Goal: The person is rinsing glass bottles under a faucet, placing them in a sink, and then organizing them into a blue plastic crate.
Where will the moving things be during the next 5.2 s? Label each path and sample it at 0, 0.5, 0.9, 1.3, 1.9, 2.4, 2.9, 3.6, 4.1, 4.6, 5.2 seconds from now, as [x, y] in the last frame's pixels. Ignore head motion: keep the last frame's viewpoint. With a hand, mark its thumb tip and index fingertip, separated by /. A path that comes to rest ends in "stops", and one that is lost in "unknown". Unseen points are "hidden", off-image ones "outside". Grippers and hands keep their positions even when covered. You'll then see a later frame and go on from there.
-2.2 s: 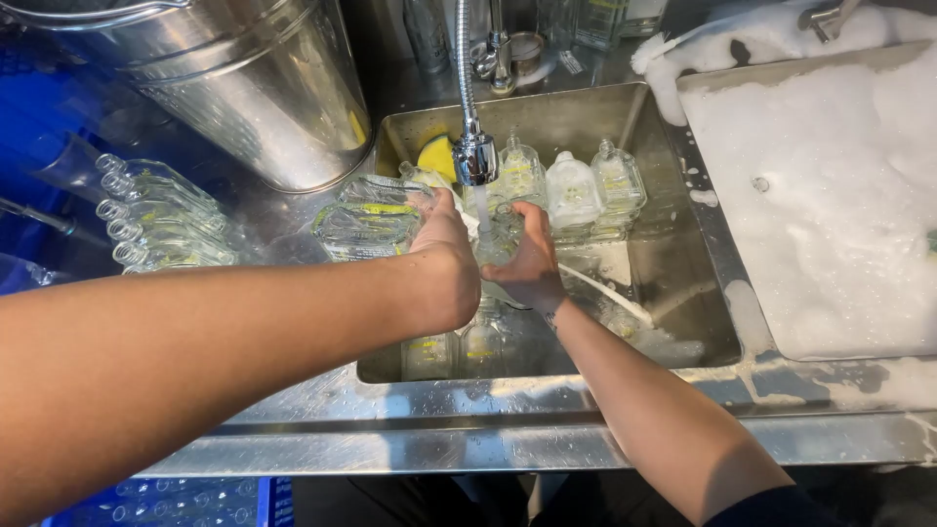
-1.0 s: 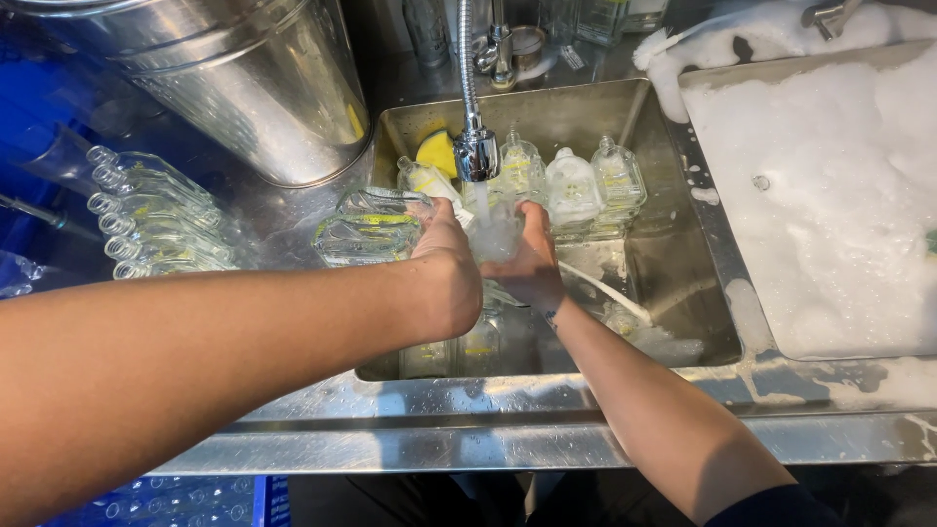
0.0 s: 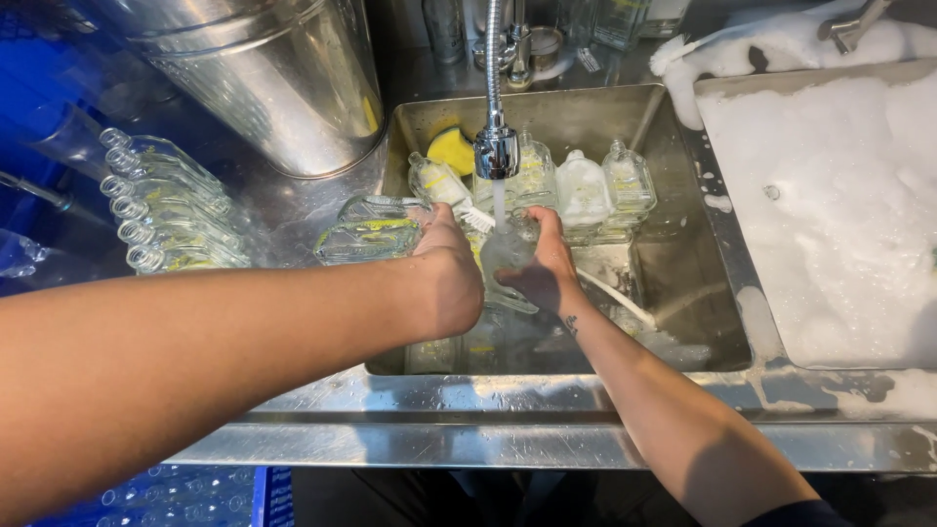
pair of clear flat glass bottles with yellow print: [376, 234] [366, 264] [357, 243] [335, 271] [477, 245] [486, 254] [495, 248] [497, 248] stops
pair of clear flat glass bottles with yellow print: [508, 263] [505, 259] [505, 257] [477, 246] [627, 142] [610, 92] [591, 98] [605, 138] [597, 175] [598, 174] [603, 158]
left hand: [444, 295]/[439, 286] [367, 313]/[454, 227] [376, 271]/[337, 165] [319, 282]/[294, 287] [507, 269]/[460, 205] [514, 279]/[479, 204] [519, 278]/[486, 202] [523, 283]/[491, 206] stops
right hand: [498, 272]/[524, 216] [496, 284]/[515, 213] [502, 263]/[507, 213] [472, 205]/[456, 207] [664, 113]/[633, 111] [648, 89]/[615, 97] [631, 83]/[601, 92] [664, 101]/[621, 90] [627, 153]/[588, 152] [629, 139]/[586, 140] [648, 144]/[615, 125]

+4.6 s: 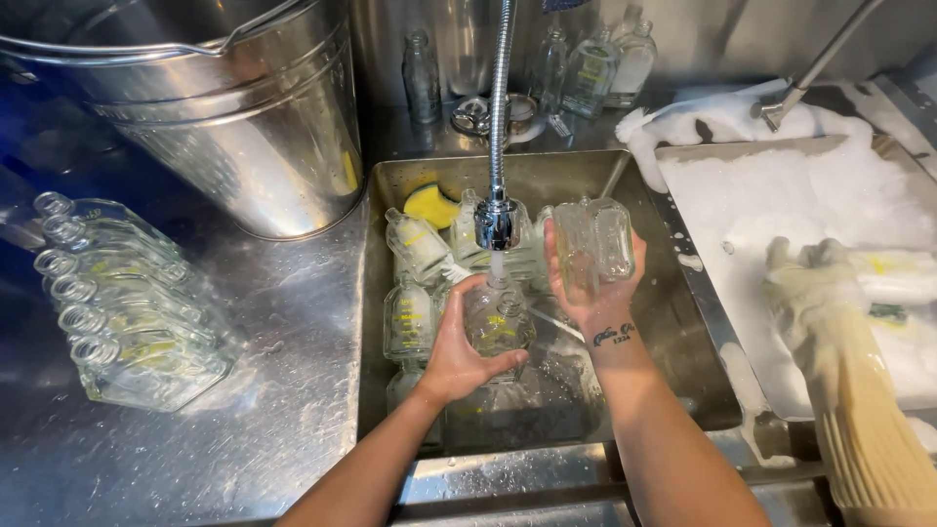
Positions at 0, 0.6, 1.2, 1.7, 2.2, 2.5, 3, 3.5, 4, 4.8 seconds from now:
pair of clear flat glass bottles with yellow print: [593, 246] [597, 231] [603, 243] [597, 253] [592, 251] [597, 250] [592, 252] [591, 251] [591, 252] [646, 237]
left hand: [526, 357]/[486, 278] [527, 358]/[487, 280] [530, 359]/[488, 282] [526, 360]/[480, 283] [527, 346]/[477, 280] [522, 343]/[471, 280] [521, 345]/[473, 280] [520, 343]/[470, 279] [521, 345]/[470, 280] [527, 287]/[481, 261]
right hand: [623, 215]/[580, 213] [641, 220]/[605, 200] [662, 224]/[608, 238] [655, 230]/[604, 231] [631, 239]/[617, 237] [636, 234]/[614, 229] [627, 254]/[619, 250] [631, 229]/[620, 228] [630, 239]/[617, 237] [693, 223]/[665, 226]

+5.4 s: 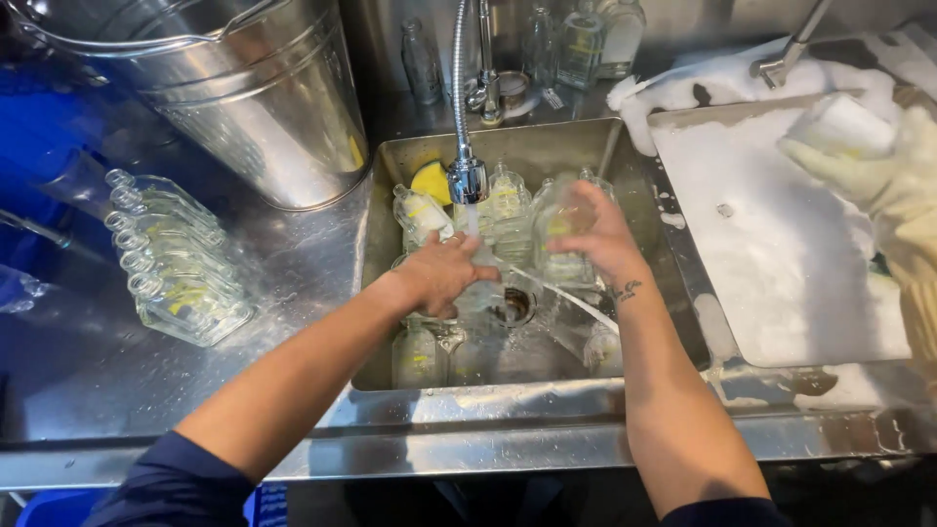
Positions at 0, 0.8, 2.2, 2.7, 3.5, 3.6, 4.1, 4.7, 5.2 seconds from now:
pair of clear flat glass bottles with yellow print: [466, 275] [406, 211] [412, 209] [412, 204] [397, 203] [397, 202] [397, 268] [380, 269] [373, 307]
pair of clear flat glass bottles with yellow print: [565, 231] [484, 282] [492, 290] [493, 291] [494, 291] [493, 291] [494, 280] stops
left hand: [454, 319]/[504, 280] [389, 251]/[450, 240] [392, 258]/[458, 241] [396, 257]/[459, 240] [397, 258]/[449, 242] [394, 263]/[444, 242] [386, 296]/[427, 270] [365, 326]/[403, 296] [353, 333]/[394, 314]
right hand: [550, 246]/[577, 186] [487, 316]/[487, 244] [475, 325]/[481, 250] [477, 327]/[480, 254] [478, 323]/[481, 252] [476, 324]/[478, 252] [479, 316]/[487, 244] [477, 295]/[497, 236] [486, 301]/[502, 240]

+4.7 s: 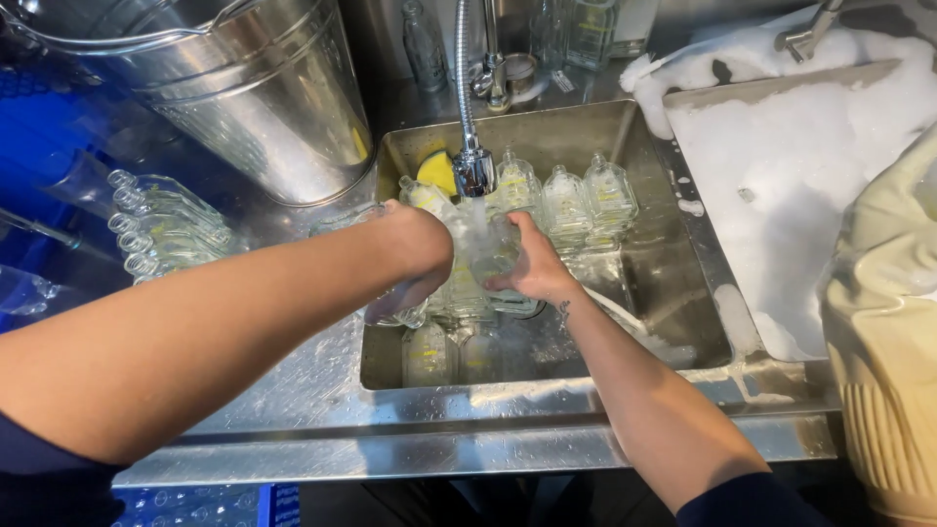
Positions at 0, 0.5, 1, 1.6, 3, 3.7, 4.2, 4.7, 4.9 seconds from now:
pair of clear flat glass bottles with yellow print: [381, 263] [373, 303] [354, 313] [205, 357] [196, 335] stops
pair of clear flat glass bottles with yellow print: [501, 263] [505, 270] [509, 271] [503, 268] [508, 263] [502, 269] [501, 283] [507, 276] [508, 273]
left hand: [367, 323]/[406, 290] [353, 332]/[397, 309] [371, 354]/[430, 293] [239, 350]/[128, 324] unknown
right hand: [482, 286]/[501, 225] [491, 292]/[506, 229] [494, 287]/[511, 221] [488, 284]/[506, 215] [493, 288]/[509, 223] [490, 293]/[503, 230] [492, 303]/[484, 235] [500, 299]/[501, 238] [501, 296]/[502, 238]

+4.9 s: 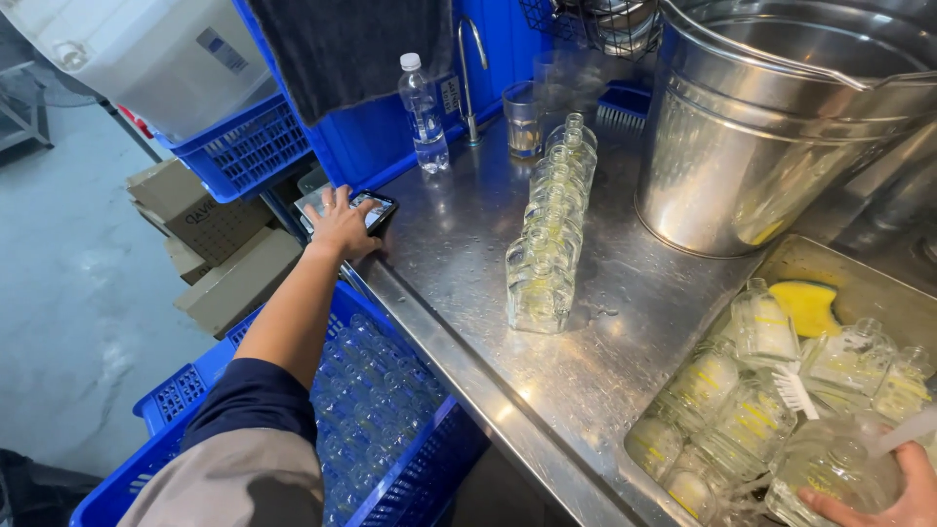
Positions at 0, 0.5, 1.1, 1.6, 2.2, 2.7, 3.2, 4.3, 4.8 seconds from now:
pair of clear flat glass bottles with yellow print: [832, 471] [826, 466] [849, 458] [837, 447] [833, 449] [833, 442] [838, 439] [787, 409] [777, 336]
pair of clear flat glass bottles with yellow print: [903, 386] [903, 386] [903, 386] [903, 386] [882, 407] [864, 396] outside outside [843, 465]
left hand: [389, 248]/[377, 203] [400, 216]/[400, 198] outside/[859, 422] [871, 505]/[829, 402] [853, 498]/[823, 398] [859, 496]/[827, 398] [838, 489]/[822, 392] [783, 462]/[784, 358] [711, 344]/[798, 297]
right hand: [801, 485]/[857, 433] [796, 479]/[862, 426] [805, 464]/[872, 410] outside [891, 410]/[859, 435] [931, 389]/[881, 408] outside outside [834, 487]/[867, 438]

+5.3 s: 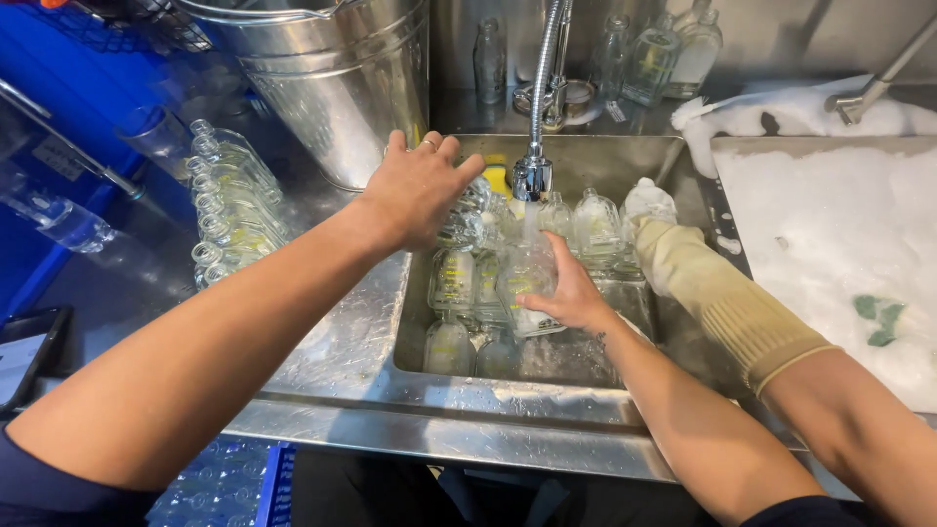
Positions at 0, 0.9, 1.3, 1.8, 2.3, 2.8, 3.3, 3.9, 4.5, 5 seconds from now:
pair of clear flat glass bottles with yellow print: [451, 212] [471, 206] [472, 206] [470, 202] [464, 197] [464, 193] [461, 187] [455, 181] [461, 186] [463, 176]
left hand: [429, 214]/[467, 176] [460, 213]/[491, 182] [462, 212]/[493, 184] [464, 206]/[496, 183] [463, 204]/[498, 180] [467, 205]/[500, 180] [475, 205]/[503, 181] [482, 211]/[506, 185] [472, 238]/[527, 212] [460, 231]/[534, 207]
right hand: [513, 301]/[539, 234] [521, 310]/[541, 246] [524, 307]/[537, 245] [526, 313]/[540, 253] [526, 312]/[540, 254] [527, 316]/[554, 247] [526, 313]/[539, 254] [521, 313]/[542, 250] stops

